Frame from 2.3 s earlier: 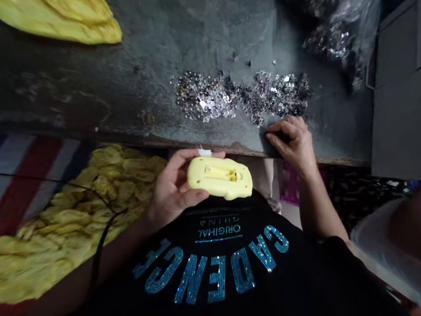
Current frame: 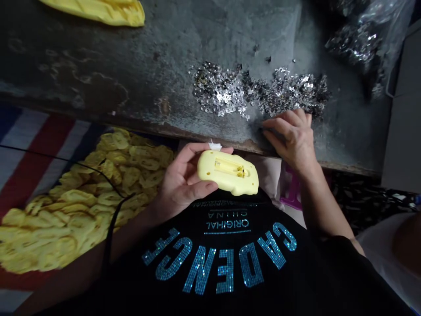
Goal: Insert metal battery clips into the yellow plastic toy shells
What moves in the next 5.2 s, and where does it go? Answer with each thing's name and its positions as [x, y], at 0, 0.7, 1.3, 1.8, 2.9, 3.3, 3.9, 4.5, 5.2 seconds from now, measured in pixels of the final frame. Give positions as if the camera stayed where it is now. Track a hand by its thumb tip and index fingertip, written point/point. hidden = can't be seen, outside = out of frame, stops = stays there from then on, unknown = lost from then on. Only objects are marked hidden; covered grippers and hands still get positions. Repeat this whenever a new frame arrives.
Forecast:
yellow plastic toy shell: [228, 172] [226, 171] [224, 167] [220, 165] [229, 188] hidden hidden [227, 188] [237, 182]
small metal battery clip: hidden hidden [266, 129] [260, 138] [248, 180] [246, 181] [248, 180] [247, 182] hidden
left hand: [217, 185]/[215, 150] [216, 186]/[211, 149] [215, 183]/[207, 146] [216, 187]/[205, 143] [236, 228]/[211, 181] unknown
right hand: [265, 128]/[261, 127] [255, 119]/[256, 122] [268, 130]/[266, 127] [265, 141]/[261, 139] [255, 184]/[248, 186] [253, 186]/[243, 189] [255, 185]/[247, 189] [255, 186]/[244, 190] [253, 183]/[255, 155]

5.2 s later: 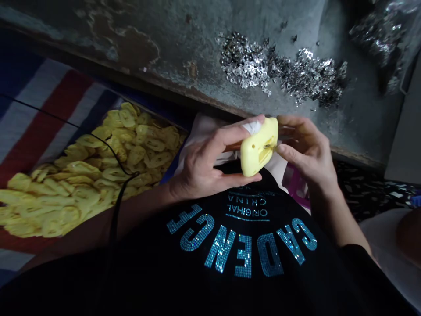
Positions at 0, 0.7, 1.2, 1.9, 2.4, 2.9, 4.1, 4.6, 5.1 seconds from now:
yellow plastic toy shell: [259, 147] [281, 144] [293, 156] [234, 125] [235, 126] [245, 135] [251, 146] [259, 146] [259, 135]
small metal battery clip: hidden hidden hidden [264, 94] [271, 114] [268, 119] [265, 130] hidden hidden
left hand: [253, 194]/[256, 131] [269, 182]/[281, 136] [272, 200]/[299, 144] [214, 143]/[224, 96] [218, 142]/[226, 101] [229, 147]/[241, 109] [234, 149]/[251, 120] [256, 175]/[254, 124] [250, 160]/[258, 141]
right hand: [273, 150]/[277, 124] [279, 147]/[302, 119] [290, 161]/[319, 127] [272, 99]/[266, 97] [275, 118]/[271, 116] [269, 118]/[269, 122] [264, 140]/[277, 126] [255, 144]/[259, 118] [266, 127]/[270, 102]

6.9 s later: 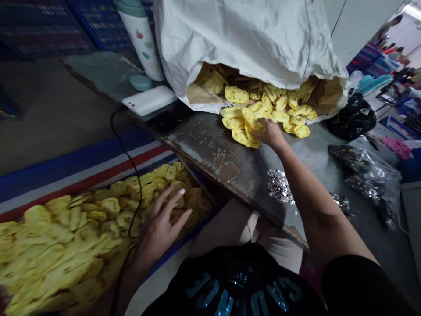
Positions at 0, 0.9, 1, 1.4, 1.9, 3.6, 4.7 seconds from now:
yellow plastic toy shell: [254, 123] [291, 254] [285, 245] [278, 236] [289, 242] [288, 280] [293, 293]
small metal battery clip: hidden hidden hidden [326, 226] [316, 246] [309, 257] [304, 265]
left hand: [189, 209]/[185, 193] [289, 243]/[284, 230] [285, 238]/[280, 225] [279, 228]/[273, 217] [290, 239]/[283, 220] [304, 256]/[304, 255] [308, 267]/[312, 267]
right hand: [251, 129]/[256, 122] [317, 264]/[304, 238] [325, 252]/[322, 241] [327, 229]/[326, 228] [320, 251]/[319, 250] [311, 263]/[309, 264] [310, 275]/[302, 271]

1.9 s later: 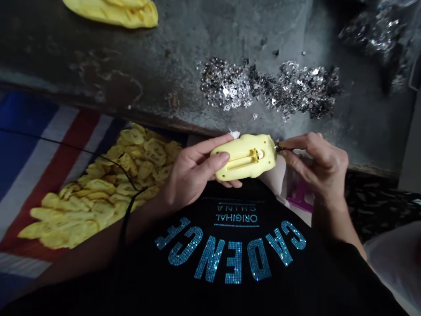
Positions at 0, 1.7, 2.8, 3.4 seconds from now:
yellow plastic toy shell: [243, 156] [237, 194] [241, 204] [243, 200]
small metal battery clip: [278, 147] [259, 164] [256, 173] [260, 173]
left hand: [236, 152]/[238, 135] [250, 165]/[256, 163] [256, 175]/[263, 173] [255, 172]/[263, 169]
right hand: [282, 152]/[280, 150] [264, 169]/[258, 171] [265, 181]/[252, 180] [273, 179]/[256, 176]

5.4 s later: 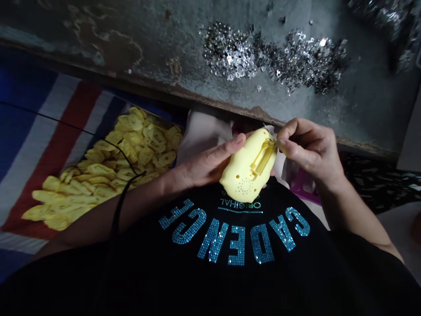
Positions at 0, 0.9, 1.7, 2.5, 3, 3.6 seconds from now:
yellow plastic toy shell: hidden [251, 165] [250, 164] [256, 161] [276, 166] [281, 175]
right hand: [273, 145]/[282, 148] [274, 143]/[280, 148] [278, 152]/[264, 144] [270, 149]/[269, 134] [289, 158]/[294, 135] [293, 178]/[310, 144]

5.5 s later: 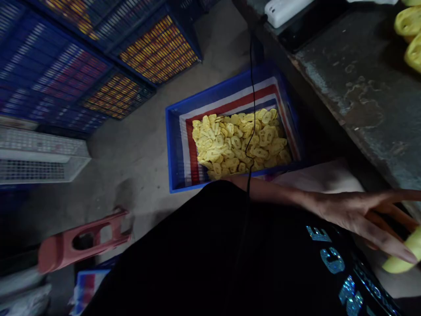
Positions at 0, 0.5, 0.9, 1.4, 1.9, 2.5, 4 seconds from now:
yellow plastic toy shell: [405, 252] [416, 247] [411, 255] [411, 270] [390, 248] [402, 260] [403, 260]
left hand: [406, 262]/outside [392, 274]/outside [394, 274]/outside [418, 257]/outside [405, 235]/[406, 246] outside [412, 250]/outside

